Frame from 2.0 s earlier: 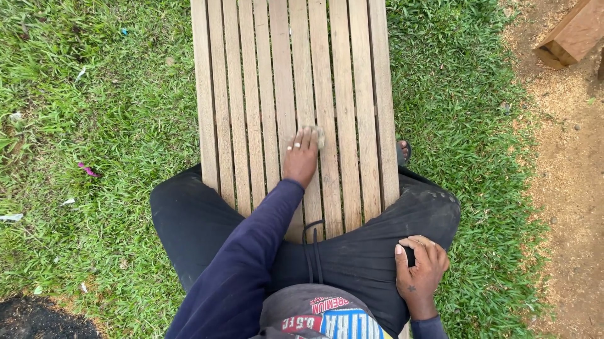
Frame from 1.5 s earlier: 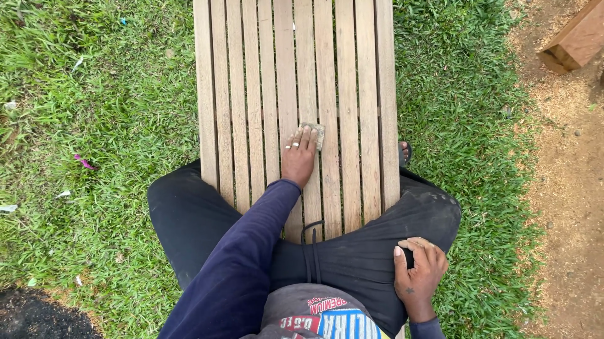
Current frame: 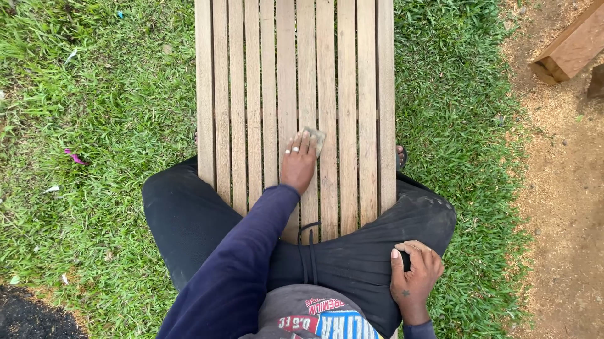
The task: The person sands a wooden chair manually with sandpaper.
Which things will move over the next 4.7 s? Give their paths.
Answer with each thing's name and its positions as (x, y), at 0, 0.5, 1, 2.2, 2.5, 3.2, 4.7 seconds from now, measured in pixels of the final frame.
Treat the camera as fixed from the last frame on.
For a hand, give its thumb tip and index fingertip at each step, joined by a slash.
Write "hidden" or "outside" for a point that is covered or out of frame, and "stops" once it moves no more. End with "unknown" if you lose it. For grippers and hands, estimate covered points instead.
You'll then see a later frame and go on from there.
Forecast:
folded gray sandpaper: (314, 140) (315, 107) (315, 100) (315, 111) (312, 161) (314, 174) (332, 124)
left hand: (303, 155)/(312, 135) (310, 121)/(312, 103) (309, 111)/(311, 94) (308, 122)/(312, 107) (302, 178)/(312, 158) (306, 185)/(312, 168) (327, 135)/(329, 119)

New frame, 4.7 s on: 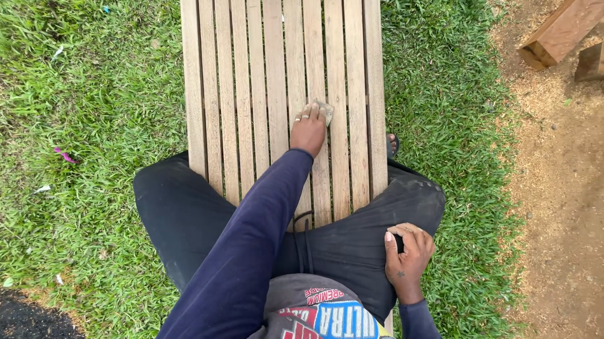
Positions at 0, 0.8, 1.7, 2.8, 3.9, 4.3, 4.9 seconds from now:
folded gray sandpaper: (323, 112) (327, 166) (308, 161) (305, 101) (307, 169) (306, 99) (311, 115)
left hand: (318, 123)/(320, 107) (318, 180)/(326, 162) (298, 176)/(305, 158) (301, 109)/(302, 99) (297, 179)/(304, 161) (302, 110)/(303, 98) (308, 125)/(308, 113)

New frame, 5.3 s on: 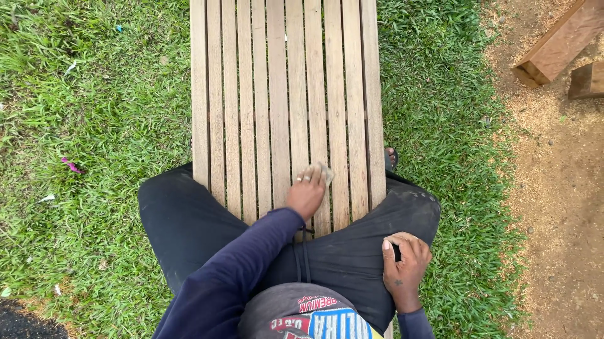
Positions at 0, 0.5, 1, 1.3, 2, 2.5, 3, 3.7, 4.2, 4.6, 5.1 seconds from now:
folded gray sandpaper: (324, 173) (327, 189) (352, 115) (354, 137) (354, 120) (350, 108) (355, 119) (355, 128) (350, 182) (352, 186) (354, 160)
left hand: (317, 187)/(322, 169) (319, 204)/(326, 187) (340, 129)/(345, 112) (343, 150)/(347, 135) (343, 136)/(344, 125) (345, 124)/(341, 117) (345, 133)/(343, 125) (346, 141)/(345, 132) (346, 192)/(345, 185) (355, 200)/(355, 200) (222, 141)/(197, 136)
right hand: (385, 241)/(386, 239) (387, 242)/(387, 240) (387, 244)/(388, 241) (387, 244)/(387, 241) (387, 244)/(387, 240) (387, 243)/(386, 240) (387, 243)/(387, 239) (389, 244)/(388, 241) (387, 242)/(387, 239) (351, 195)/(348, 190) (354, 157)/(356, 159)

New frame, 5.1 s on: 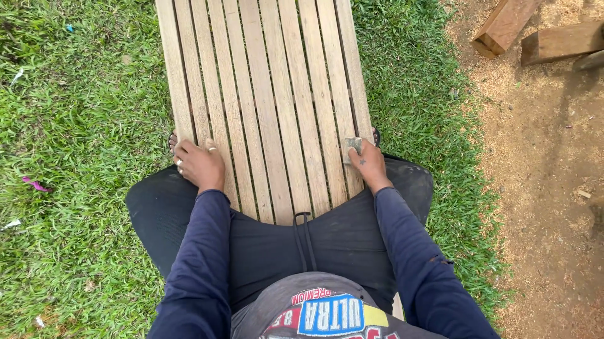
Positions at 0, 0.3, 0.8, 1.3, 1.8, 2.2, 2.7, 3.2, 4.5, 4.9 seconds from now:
folded gray sandpaper: (352, 150) (351, 154) (344, 153) (344, 132) (339, 107) (345, 130) (348, 159) (345, 145) (348, 170) (347, 145)
left hand: (216, 142)/(188, 140) (207, 139)/(169, 143) (205, 133)/(169, 139) (203, 132)/(167, 140) (203, 134)/(167, 140) (204, 133)/(168, 139) (204, 133)/(168, 139) (204, 130)/(168, 135) (208, 141)/(169, 141) (208, 141)/(171, 143)
right hand: (352, 147)/(353, 148) (349, 157)/(354, 151) (342, 155)/(349, 157) (340, 134)/(346, 135) (336, 109)/(341, 109) (340, 132)/(345, 132) (343, 159)/(348, 158) (342, 146)/(348, 147) (347, 173)/(351, 172) (345, 147)/(351, 145)

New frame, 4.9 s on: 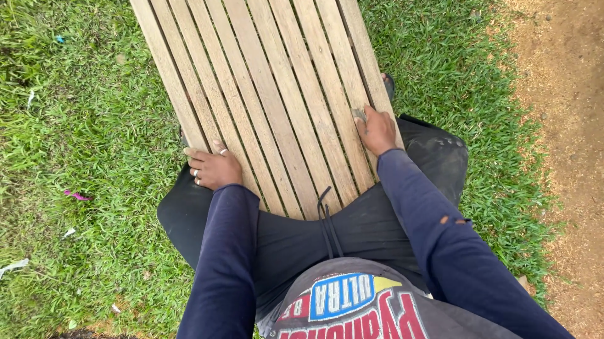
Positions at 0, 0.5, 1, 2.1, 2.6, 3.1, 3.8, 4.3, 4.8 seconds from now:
folded gray sandpaper: (360, 117) (364, 129) (364, 126) (372, 154) (363, 103) (349, 135) (340, 103) (336, 97) (338, 98)
right hand: (357, 120)/(363, 116) (360, 133)/(367, 130) (361, 129)/(369, 127) (368, 153)/(374, 149) (359, 104)/(364, 100) (345, 137)/(348, 136) (336, 105)/(340, 102) stops

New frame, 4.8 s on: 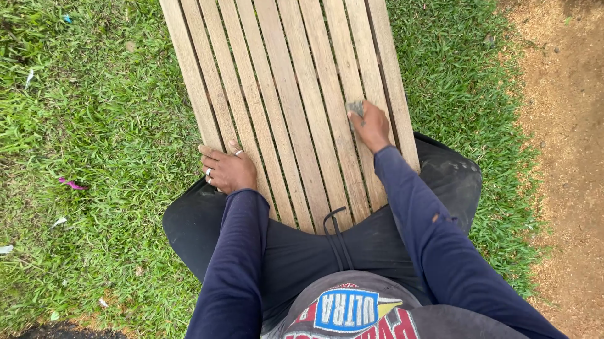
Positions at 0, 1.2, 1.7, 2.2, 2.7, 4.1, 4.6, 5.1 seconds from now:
folded gray sandpaper: (355, 109) (350, 83) (365, 140) (352, 86) (348, 74) (347, 155) (342, 148) (342, 162)
right hand: (350, 113)/(353, 110) (346, 89)/(351, 86) (361, 141)/(363, 137) (347, 87)/(351, 84) (341, 75)/(344, 76) (352, 166)/(347, 146) (344, 161)/(343, 135) (348, 175)/(344, 149)

